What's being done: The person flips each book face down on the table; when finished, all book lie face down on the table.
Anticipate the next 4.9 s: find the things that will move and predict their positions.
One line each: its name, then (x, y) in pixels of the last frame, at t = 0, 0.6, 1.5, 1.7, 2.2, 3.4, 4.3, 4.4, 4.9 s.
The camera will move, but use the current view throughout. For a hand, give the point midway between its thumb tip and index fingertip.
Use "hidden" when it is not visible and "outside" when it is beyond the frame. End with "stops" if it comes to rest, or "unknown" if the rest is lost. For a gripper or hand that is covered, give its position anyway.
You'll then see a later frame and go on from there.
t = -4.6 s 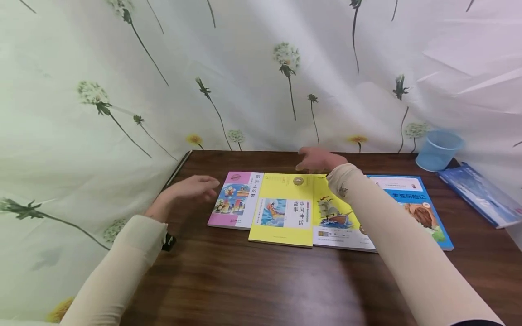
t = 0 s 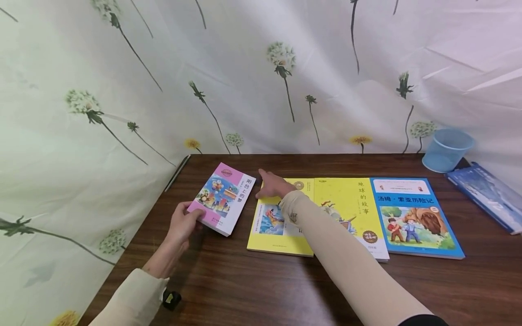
pink book: (222, 197) (218, 194) (222, 194) (225, 193) (228, 194) (240, 198) (246, 200) (245, 200) (241, 196)
left hand: (189, 207) (185, 204) (194, 205) (197, 206) (203, 207) (226, 213) (217, 219) stops
right hand: (247, 182) (248, 182) (249, 178) (249, 174) (227, 160) (239, 159) (247, 159) stops

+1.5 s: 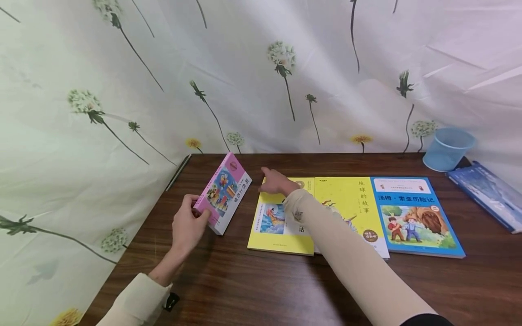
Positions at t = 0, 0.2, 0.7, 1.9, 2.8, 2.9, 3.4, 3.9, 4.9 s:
pink book: (223, 193) (225, 192) (229, 193) (241, 197) (246, 199) (245, 199) (241, 195) (237, 195) (231, 204)
left hand: (194, 204) (198, 205) (203, 206) (227, 212) (217, 218) (217, 217) (215, 216) (205, 215) (192, 211)
right hand: (250, 178) (250, 173) (228, 160) (239, 159) (247, 158) (248, 157) (246, 156) (244, 161) (242, 173)

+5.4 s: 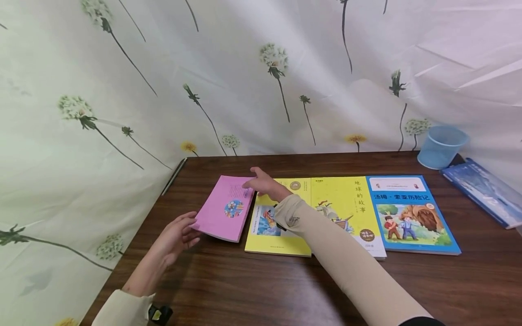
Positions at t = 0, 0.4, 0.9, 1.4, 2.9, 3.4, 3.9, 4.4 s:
left hand: (187, 216) (185, 217) (186, 218) (187, 219) (188, 214) (190, 214) (195, 212) (229, 209)
right hand: (236, 177) (236, 177) (236, 176) (236, 176) (237, 180) (236, 181) (246, 176) (278, 174)

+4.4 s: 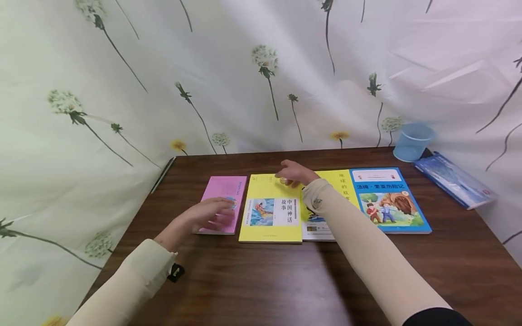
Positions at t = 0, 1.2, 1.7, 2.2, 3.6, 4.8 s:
left hand: (222, 202) (231, 220) (231, 225) (229, 226) (237, 221) (236, 212)
right hand: (268, 169) (280, 177) stops

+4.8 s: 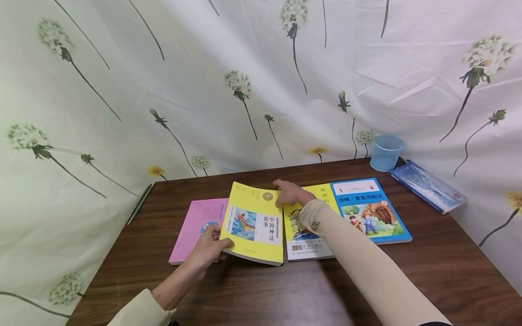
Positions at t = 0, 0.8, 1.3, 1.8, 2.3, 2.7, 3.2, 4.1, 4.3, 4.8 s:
yellow book with small square picture: (254, 222) (250, 220) (251, 219) (254, 220) (257, 220) (260, 221) (264, 219) (262, 203) (263, 203) (259, 204)
left hand: (218, 236) (216, 233) (220, 228) (227, 226) (232, 223) (240, 217) (237, 206) (238, 227) (231, 225) (223, 224)
right hand: (263, 194) (249, 179) (226, 172) (222, 175) (233, 168) (238, 164) (253, 162) (265, 154) (266, 155) (267, 161)

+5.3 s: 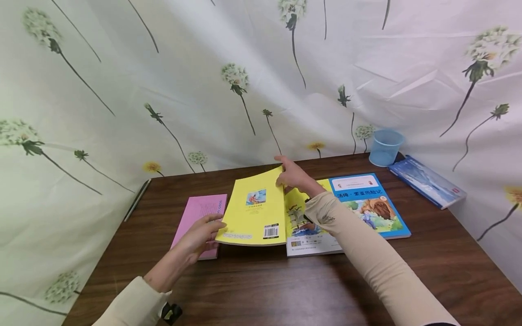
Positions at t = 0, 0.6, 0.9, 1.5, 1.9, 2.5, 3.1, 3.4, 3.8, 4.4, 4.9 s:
yellow book with small square picture: (254, 208) (253, 217) (251, 219) stops
left hand: (213, 219) (212, 226) (211, 228) (212, 229) (215, 231) (215, 238) (217, 236) (214, 237) (214, 240) (225, 238) (261, 217)
right hand: (264, 169) (262, 180) (260, 182) (262, 183) (262, 182) (264, 184) (263, 184) (261, 185) (261, 186) (261, 187) (268, 186)

